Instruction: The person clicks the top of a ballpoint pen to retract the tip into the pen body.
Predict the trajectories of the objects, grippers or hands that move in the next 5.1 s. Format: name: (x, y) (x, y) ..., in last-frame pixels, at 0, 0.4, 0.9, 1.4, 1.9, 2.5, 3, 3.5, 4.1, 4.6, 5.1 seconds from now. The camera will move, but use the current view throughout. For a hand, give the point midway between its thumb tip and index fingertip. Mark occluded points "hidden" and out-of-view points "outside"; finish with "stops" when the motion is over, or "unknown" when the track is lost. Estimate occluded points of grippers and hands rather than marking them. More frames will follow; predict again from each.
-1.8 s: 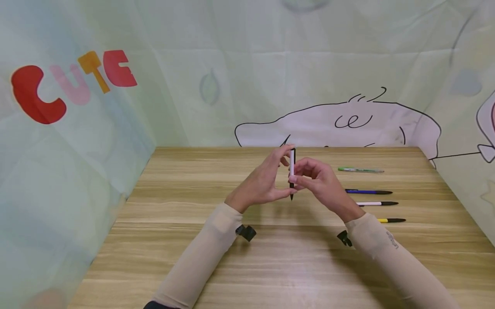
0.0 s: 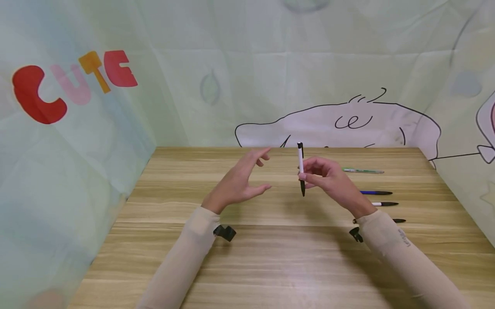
white and black ballpoint pen: (302, 169) (309, 169) (323, 168) (338, 168) (352, 173) (358, 177) (362, 180) (365, 183) (364, 181) (364, 181) (359, 180)
left hand: (262, 167) (254, 170) (241, 171) (233, 173) (227, 175) (226, 176) (223, 177) stops
right hand: (290, 174) (297, 173) (311, 172) (326, 171) (337, 174) (345, 177) (349, 182) stops

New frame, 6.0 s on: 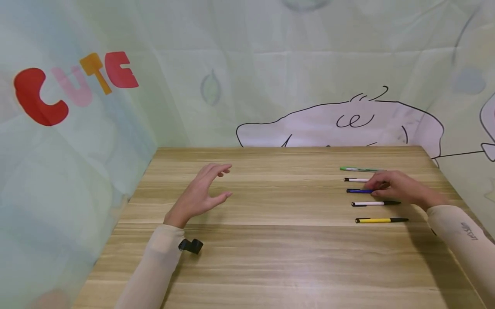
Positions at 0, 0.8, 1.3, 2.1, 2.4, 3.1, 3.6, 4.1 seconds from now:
blue ballpoint pen: (369, 191) (367, 184) (365, 178) (347, 171) (341, 171) (327, 171) (317, 173) (307, 174)
right hand: (356, 192) (357, 186) (352, 179) (333, 171) (328, 171) (314, 172) (305, 173) (296, 175)

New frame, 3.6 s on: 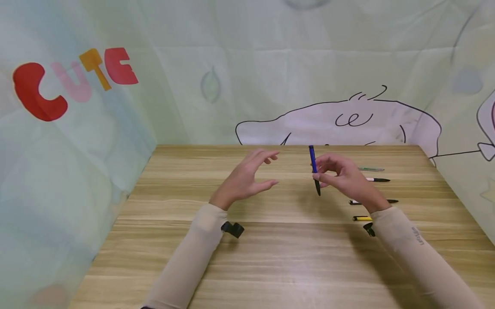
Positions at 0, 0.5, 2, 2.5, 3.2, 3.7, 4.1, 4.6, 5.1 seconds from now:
blue ballpoint pen: (316, 171) (306, 172) (296, 170) (296, 170) (295, 168) (294, 168) (293, 169) (304, 171) (323, 172)
left hand: (269, 167) (278, 165) (287, 165) (288, 164) (287, 163) (286, 163) (281, 161) (264, 162) (245, 167)
right hand: (303, 171) (294, 173) (284, 170) (285, 170) (284, 169) (283, 168) (282, 170) (291, 173) (311, 173)

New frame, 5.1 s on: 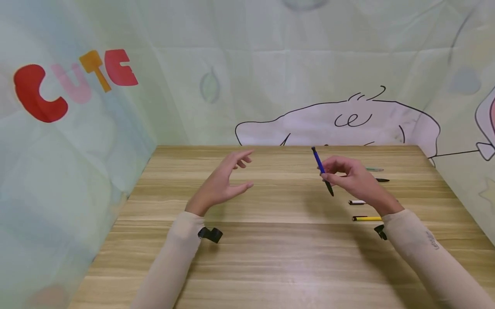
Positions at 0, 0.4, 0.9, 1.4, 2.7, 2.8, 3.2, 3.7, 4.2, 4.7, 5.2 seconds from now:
blue ballpoint pen: (323, 172) (341, 171) (348, 177) (358, 184) (368, 190) stops
white and black ballpoint pen: (360, 202) (360, 202) (360, 202) (360, 202) (360, 202) (360, 202) (360, 202) (360, 202) (360, 202) (373, 201) (368, 197)
left hand: (244, 168) (235, 172) (226, 175) (219, 178) (213, 180) (214, 180) (216, 179) (217, 179) (219, 180) stops
right hand: (310, 173) (322, 175) (334, 181) (347, 186) (359, 191) (358, 191) (358, 190) (357, 194) (356, 200) (359, 203) (357, 198)

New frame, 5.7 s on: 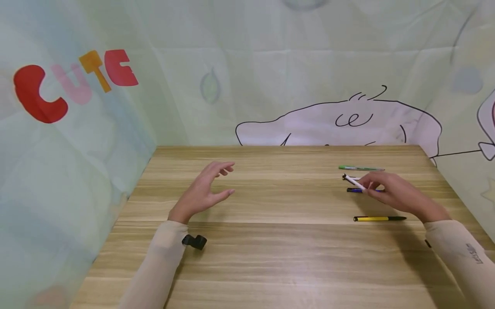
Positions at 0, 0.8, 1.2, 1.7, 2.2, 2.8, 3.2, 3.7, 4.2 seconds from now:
white and black ballpoint pen: (363, 188) (345, 178) (336, 176) (322, 175) (312, 175) (306, 174) (303, 171) (301, 169) (299, 170)
left hand: (226, 177) (244, 172) (255, 171) (261, 170) (272, 170) (282, 167) (287, 164) (291, 163) (293, 164)
right hand: (350, 189) (331, 179) (323, 177) (310, 176) (300, 177) (294, 176) (293, 172) (290, 169) (289, 168)

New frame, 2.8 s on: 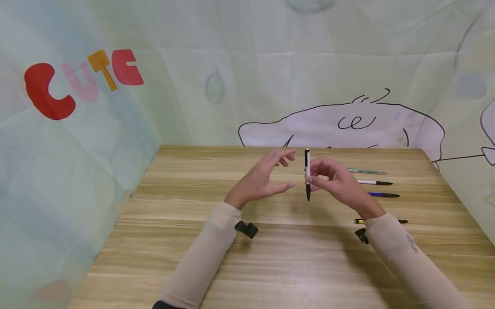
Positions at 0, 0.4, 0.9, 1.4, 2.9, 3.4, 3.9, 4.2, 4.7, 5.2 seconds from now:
white and black ballpoint pen: (308, 175) (305, 172) (304, 170) (301, 170) (304, 169) (311, 176) (330, 181) (344, 183) (360, 193) (369, 201)
left hand: (285, 168) (290, 164) (294, 164) (295, 165) (295, 164) (273, 165) (246, 168) (234, 170) (223, 172) (213, 173)
right hand: (296, 176) (295, 173) (293, 169) (291, 169) (292, 170) (299, 178) (318, 183) (332, 185) (347, 194) (357, 202)

